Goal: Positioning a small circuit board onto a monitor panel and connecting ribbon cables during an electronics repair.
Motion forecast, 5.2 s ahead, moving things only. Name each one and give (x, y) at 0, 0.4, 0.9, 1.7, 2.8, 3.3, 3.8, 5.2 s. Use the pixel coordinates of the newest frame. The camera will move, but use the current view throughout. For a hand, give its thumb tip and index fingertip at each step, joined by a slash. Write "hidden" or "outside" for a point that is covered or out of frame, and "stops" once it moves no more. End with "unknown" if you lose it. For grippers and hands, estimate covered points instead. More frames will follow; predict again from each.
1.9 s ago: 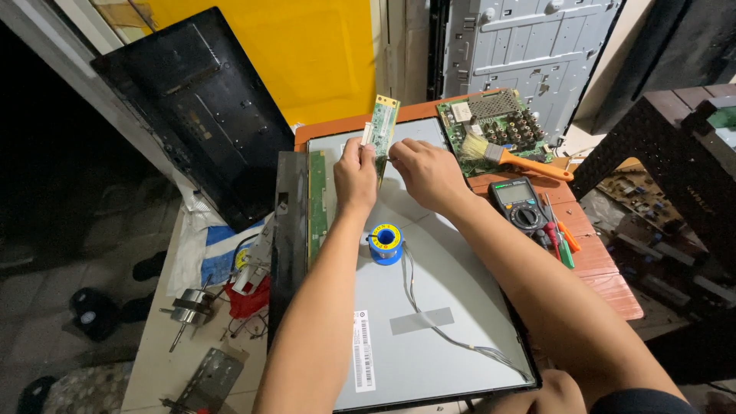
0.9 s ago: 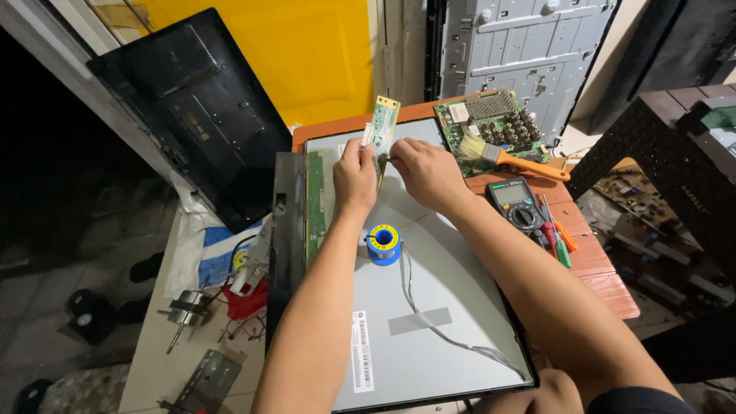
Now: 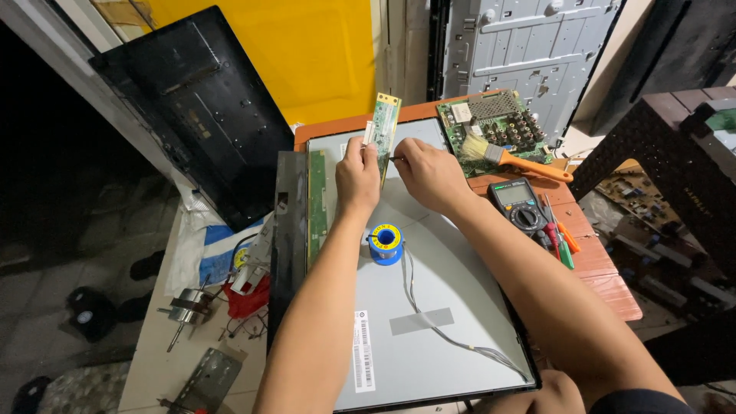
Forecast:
thin metal cutter blade: (394, 159) (394, 159) (395, 159) (408, 140) (393, 160) (396, 158) (408, 195) (410, 186)
right hand: (398, 160)/(403, 158) (400, 162)/(401, 158) (395, 161)/(401, 160) (409, 145)/(415, 138) (399, 164)/(399, 158) stops

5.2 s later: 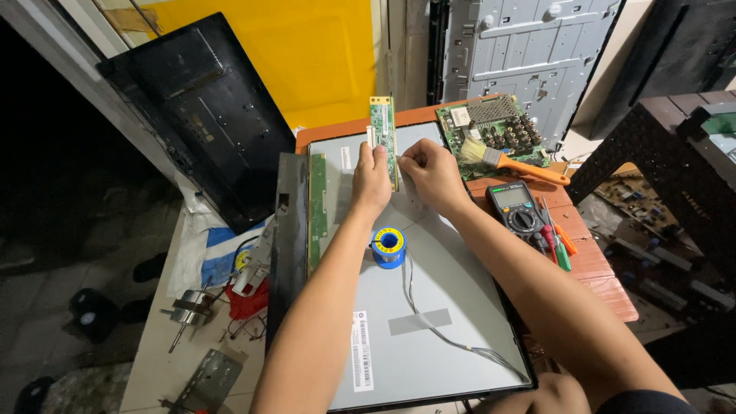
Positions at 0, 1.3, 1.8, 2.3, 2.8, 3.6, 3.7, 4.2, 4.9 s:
thin metal cutter blade: (411, 187) (410, 192) (412, 193) (412, 193) (412, 171) (401, 158) stops
left hand: (385, 148)/(374, 145) (385, 153)/(384, 159) (383, 153)/(381, 159) (385, 153)/(383, 160) (381, 150)/(381, 161) (383, 149)/(382, 167) stops
right hand: (403, 162)/(404, 163) (399, 166)/(403, 169) (404, 164)/(405, 165) (403, 167)/(404, 168) (412, 153)/(411, 149) (404, 157)/(406, 154) stops

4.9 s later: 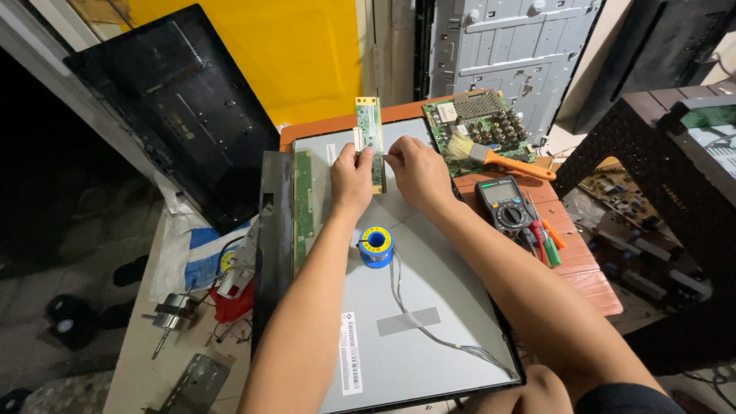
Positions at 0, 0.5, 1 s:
small narrow green circuit board: (369, 141) (374, 154) (359, 189)
left hand: (371, 149)/(366, 167) (371, 158)/(366, 173) (352, 178)/(335, 179)
right hand: (390, 159)/(395, 156) (406, 159)/(410, 150) (398, 169)/(410, 156)

